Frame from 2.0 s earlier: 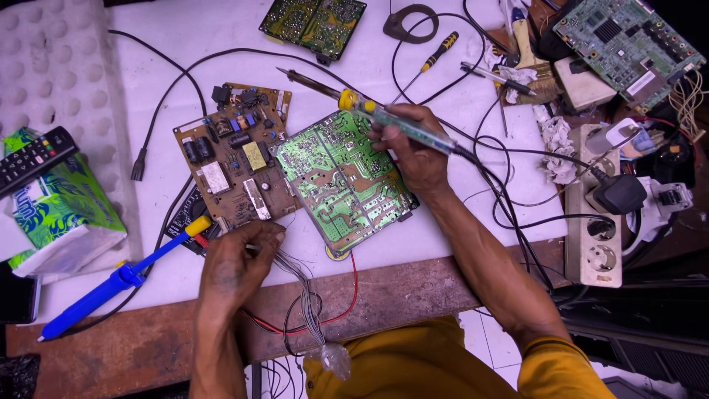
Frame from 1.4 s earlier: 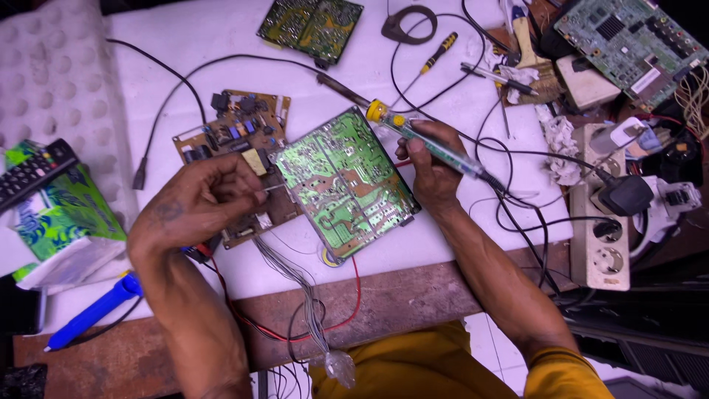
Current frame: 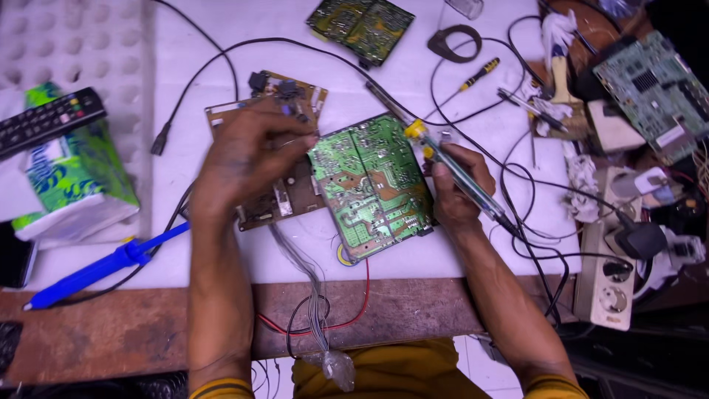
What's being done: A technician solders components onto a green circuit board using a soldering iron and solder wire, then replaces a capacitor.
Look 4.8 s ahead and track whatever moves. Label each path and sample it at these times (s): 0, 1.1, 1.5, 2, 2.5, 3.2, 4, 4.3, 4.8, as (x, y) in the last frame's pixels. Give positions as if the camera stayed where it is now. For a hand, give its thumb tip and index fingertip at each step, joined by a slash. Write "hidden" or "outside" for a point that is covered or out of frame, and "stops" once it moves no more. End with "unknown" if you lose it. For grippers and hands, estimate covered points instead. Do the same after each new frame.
soldering iron with yellow collar: (430, 144) (418, 181) stops
thin solder wire: (318, 140) (316, 154) stops
left hand: (308, 145)/(315, 132) (303, 160)/(307, 153) stops
right hand: (438, 161)/(445, 147) (432, 181)/(429, 176) stops

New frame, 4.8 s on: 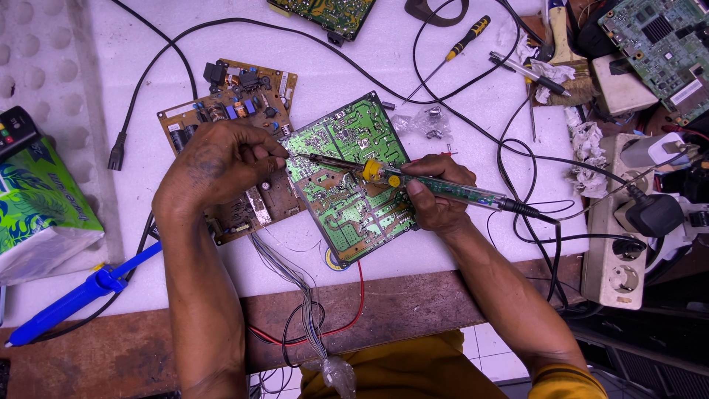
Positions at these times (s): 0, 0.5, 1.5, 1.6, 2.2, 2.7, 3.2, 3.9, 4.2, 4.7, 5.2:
soldering iron with yellow collar: (398, 177) (396, 177) (400, 175) (401, 175) (401, 175) (400, 175) (400, 176) (397, 179) (397, 179) (396, 180) (438, 139)
right hand: (413, 177)/(410, 170) (410, 178)/(407, 171) (415, 178)/(413, 170) (415, 178)/(413, 170) (415, 177)/(412, 170) (415, 177)/(412, 169) (414, 178)/(412, 169) (411, 180)/(408, 173) (410, 180)/(408, 173) (410, 180)/(407, 174) (461, 149)/(451, 136)

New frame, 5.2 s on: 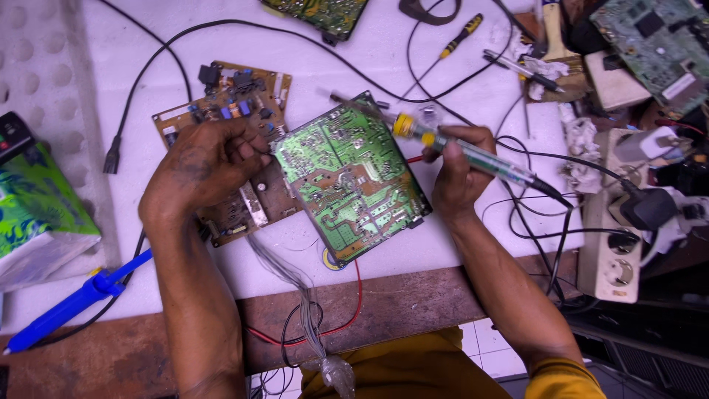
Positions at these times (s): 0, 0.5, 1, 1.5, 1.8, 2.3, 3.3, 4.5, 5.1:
soldering iron with yellow collar: (430, 136) (531, 7) (530, 1) outside (488, 8) stops
green and yellow circuit board: (350, 178) (350, 178) (350, 178) (350, 178) (350, 176) (352, 161) (367, 184) (332, 123) (350, 154)
thin solder wire: (273, 155) (298, 246) stops
left hand: (258, 160)/(262, 151) (255, 175)/(260, 160) (272, 175)/(262, 149) (274, 174)/(271, 149) (270, 177)/(271, 137) (290, 167)/(283, 114) (355, 170)/(345, 129) (279, 99)/(253, 81) (303, 100)/(281, 86)
right hand: (454, 146)/(443, 133) (551, 11)/(538, 8) (563, 3)/outside outside/(472, 3) (370, 159)/(399, 104) (356, 201)/(437, 90) (389, 157)/(362, 133) (420, 126)/(413, 83) (415, 99)/(408, 79)

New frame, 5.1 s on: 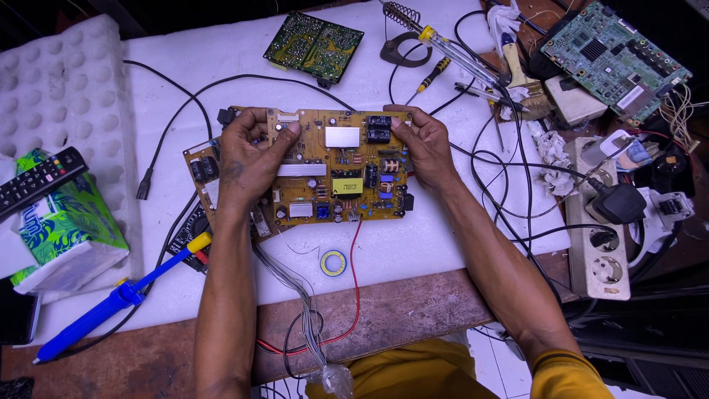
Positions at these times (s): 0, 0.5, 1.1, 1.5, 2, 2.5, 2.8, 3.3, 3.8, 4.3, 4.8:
green and yellow circuit board: (339, 166) (341, 169) (372, 157) (388, 149) (382, 153) stops
large brown circuit board: (238, 186) (238, 186) (238, 186) (251, 187) (250, 186) (244, 187) (236, 176) (155, 120) (97, 108) (98, 105) (132, 101)
small brown circuit board with grey cable: (238, 115) (238, 115) (238, 115) (238, 115) (238, 115) (238, 115) (238, 115) (238, 115) (238, 115) (232, 150) (236, 149)
left hand: (298, 124)/(282, 116) (291, 123)/(290, 120) (286, 126)/(271, 117) (255, 162)/(223, 143) (248, 193)/(223, 145) (230, 176)/(206, 131) (226, 170)/(194, 116) (180, 143)/(84, 118) (119, 101)/(49, 135) (125, 106)/(48, 124) (144, 107)/(68, 116)
right hand: (391, 121)/(385, 107) (390, 122)/(386, 109) (415, 111)/(414, 98) (437, 112)/(433, 105) (356, 203)/(354, 195) (297, 222)/(300, 175) (292, 216)/(289, 165) (290, 141)/(290, 95) (269, 200)/(266, 173) (274, 194)/(272, 173) (250, 197)/(235, 168)

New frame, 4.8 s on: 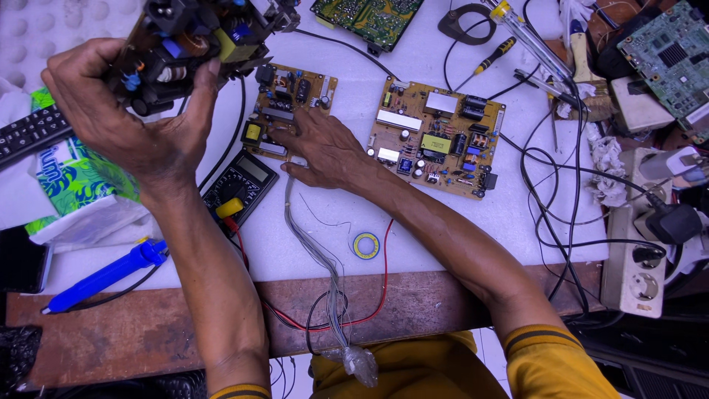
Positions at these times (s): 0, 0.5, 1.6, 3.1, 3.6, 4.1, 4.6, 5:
large brown circuit board: (205, 44) (202, 42) (254, 58) (163, 119) (159, 118) (143, 109) (120, 144) (153, 146)
small brown circuit board with grey cable: (289, 113) (288, 113) (291, 126) (287, 111) (295, 112) (286, 102) (212, 122) (270, 117)
left hand: (208, 53)/(123, 52) (202, 50)/(116, 50) (241, 61)/(155, 47) (196, 165)/(219, 155) (191, 172)/(208, 162) (192, 177)/(206, 163) (167, 185)/(191, 168) (188, 183)/(206, 169)
right hand: (284, 165)/(272, 132) (284, 163)/(280, 130) (326, 130)/(363, 53) (302, 172)/(300, 140) (323, 154)/(317, 132) (287, 113)/(302, 98) (225, 147)/(228, 111) (390, 110)/(408, 73)

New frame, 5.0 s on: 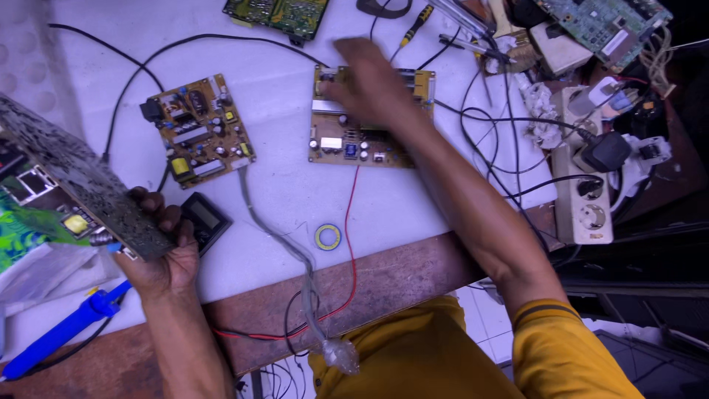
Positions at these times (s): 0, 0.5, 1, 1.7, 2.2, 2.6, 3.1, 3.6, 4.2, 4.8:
green and yellow circuit board: (369, 117) (358, 75) (350, 126) (341, 185) stops
large brown circuit board: (78, 183) (110, 177) (105, 189) (185, 132) (202, 132) stops
small black capacitor: hidden hidden hidden (359, 93) (358, 95) (374, 67) (367, 71) (337, 90) (334, 95) (334, 96)
left hand: (125, 214)/(142, 195) (143, 207)/(161, 190) (131, 212)/(151, 188) (168, 176)/(168, 166) (198, 178)/(148, 180) (280, 116)/(253, 84) (334, 91)/(333, 69) (326, 89)/(329, 78) (321, 92)/(323, 91) (323, 92)/(327, 90)
right hand: (321, 98)/(331, 58) (362, 74)/(376, 29) unknown

